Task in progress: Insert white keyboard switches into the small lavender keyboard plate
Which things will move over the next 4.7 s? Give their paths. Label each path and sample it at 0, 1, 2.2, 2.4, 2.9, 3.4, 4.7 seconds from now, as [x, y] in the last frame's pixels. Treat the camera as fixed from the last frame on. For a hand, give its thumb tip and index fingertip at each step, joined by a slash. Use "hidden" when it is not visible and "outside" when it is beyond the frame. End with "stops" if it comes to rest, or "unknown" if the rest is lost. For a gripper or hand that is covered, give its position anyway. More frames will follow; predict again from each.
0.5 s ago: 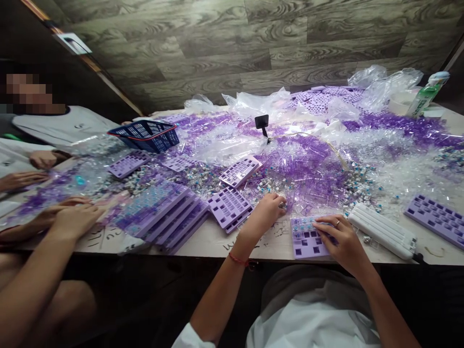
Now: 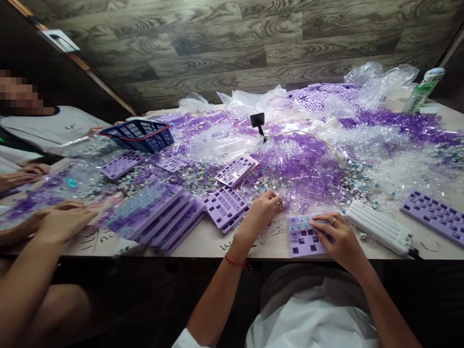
handful of white keyboard switches: [279, 203] [277, 205] [279, 227] [278, 226] [271, 230] hidden hidden
left hand: [280, 207]/[282, 207] [282, 204]/[282, 204] [270, 206]/[284, 198] [268, 208]/[284, 198] [255, 216]/[260, 235] [296, 229]/[287, 244] [296, 229]/[287, 245]
right hand: [318, 229]/[309, 224] [318, 230]/[308, 225] [283, 234]/[274, 226] [278, 231]/[269, 224] [309, 220]/[304, 216] [317, 234]/[301, 225] [312, 231]/[302, 236]

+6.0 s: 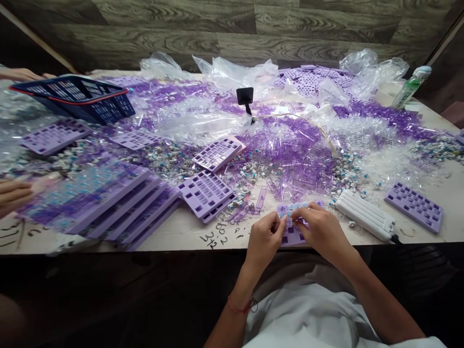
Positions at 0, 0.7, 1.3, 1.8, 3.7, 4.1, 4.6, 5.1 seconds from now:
left hand: [285, 218]/[275, 234] [283, 216]/[272, 230] [285, 216]/[275, 230] [287, 220]/[278, 230] [288, 218]/[278, 227] [292, 216]/[280, 225] [293, 220]/[288, 218] [290, 219]/[284, 222]
right hand: [298, 221]/[291, 221] [319, 197]/[313, 193] [308, 208]/[299, 202] [298, 221]/[291, 210] unknown

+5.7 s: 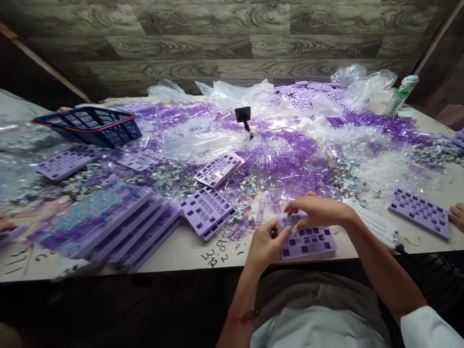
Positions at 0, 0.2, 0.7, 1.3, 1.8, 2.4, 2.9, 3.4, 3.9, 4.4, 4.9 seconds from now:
handful of white keyboard switches: hidden hidden [260, 229] [280, 222] [267, 228] [276, 230] [279, 231] [279, 232] [276, 230] [284, 235] hidden
left hand: [291, 228]/[275, 239] [283, 222]/[271, 238] [261, 213]/[260, 222] [279, 218]/[281, 202] [271, 217]/[270, 213] [288, 225]/[287, 219] [293, 230]/[291, 219] [293, 230]/[291, 220] [284, 226]/[289, 218] [285, 240]/[284, 217] [269, 206]/[271, 197]
right hand: [294, 233]/[286, 218] [292, 230]/[285, 218] [289, 226]/[280, 212] [288, 222]/[283, 219] [308, 233]/[303, 222] [304, 237]/[301, 238] [306, 233]/[296, 234] [308, 231]/[299, 233] [306, 230]/[300, 232] [297, 246]/[283, 236] [299, 238]/[289, 229]

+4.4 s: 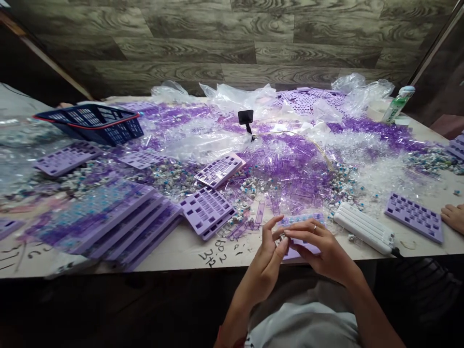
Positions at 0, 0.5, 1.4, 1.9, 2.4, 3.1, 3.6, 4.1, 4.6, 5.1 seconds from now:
white keyboard switch: hidden hidden [260, 197] [292, 208] [303, 219] [300, 229] stops
left hand: [284, 241]/[283, 218] [268, 207]/[271, 198] [258, 198]/[264, 193] [293, 210]/[287, 200] [293, 214]/[287, 210] [279, 215]/[272, 211] [282, 217]/[275, 212] [282, 217]/[276, 213] stops
right hand: [296, 246]/[283, 236] [297, 239]/[288, 230] [310, 233]/[303, 228] [304, 233]/[302, 218] [308, 226]/[304, 221] [303, 234]/[297, 232] [303, 234]/[297, 232] [304, 234]/[297, 233] [303, 231]/[297, 234] [304, 231]/[300, 236]

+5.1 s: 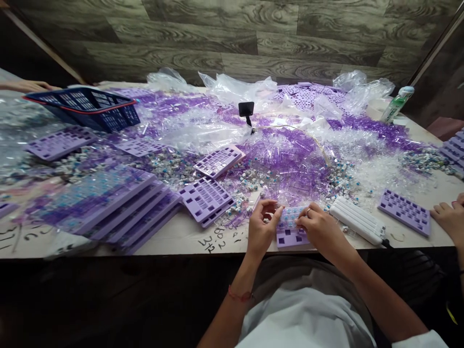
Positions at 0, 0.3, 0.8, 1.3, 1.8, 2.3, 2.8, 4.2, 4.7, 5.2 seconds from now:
left hand: [282, 208]/[277, 204] [286, 210]/[281, 206] [288, 211]/[285, 206] [288, 217]/[289, 213] [269, 207]/[272, 199] [261, 195]/[264, 191] [296, 211]/[298, 207] [305, 221]/[307, 221] [300, 223]/[309, 223] [304, 219]/[305, 223]
right hand: [300, 221]/[296, 226] [302, 223]/[297, 229] [297, 231]/[290, 232] [294, 216]/[282, 215] [309, 218]/[305, 213] [315, 220]/[312, 212] [315, 220]/[313, 212] [318, 218]/[316, 210] stops

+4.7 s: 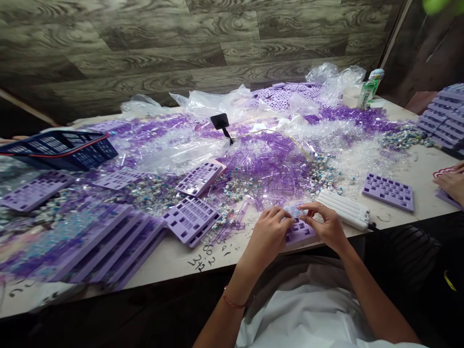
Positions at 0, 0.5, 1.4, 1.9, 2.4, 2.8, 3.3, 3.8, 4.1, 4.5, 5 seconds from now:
left hand: [287, 225]/[296, 224] [289, 221]/[292, 224] [289, 225]/[290, 224] [289, 226]/[292, 226] [289, 224]/[290, 228] [285, 224]/[289, 223] [286, 222]/[288, 222] [286, 223]/[287, 221] stops

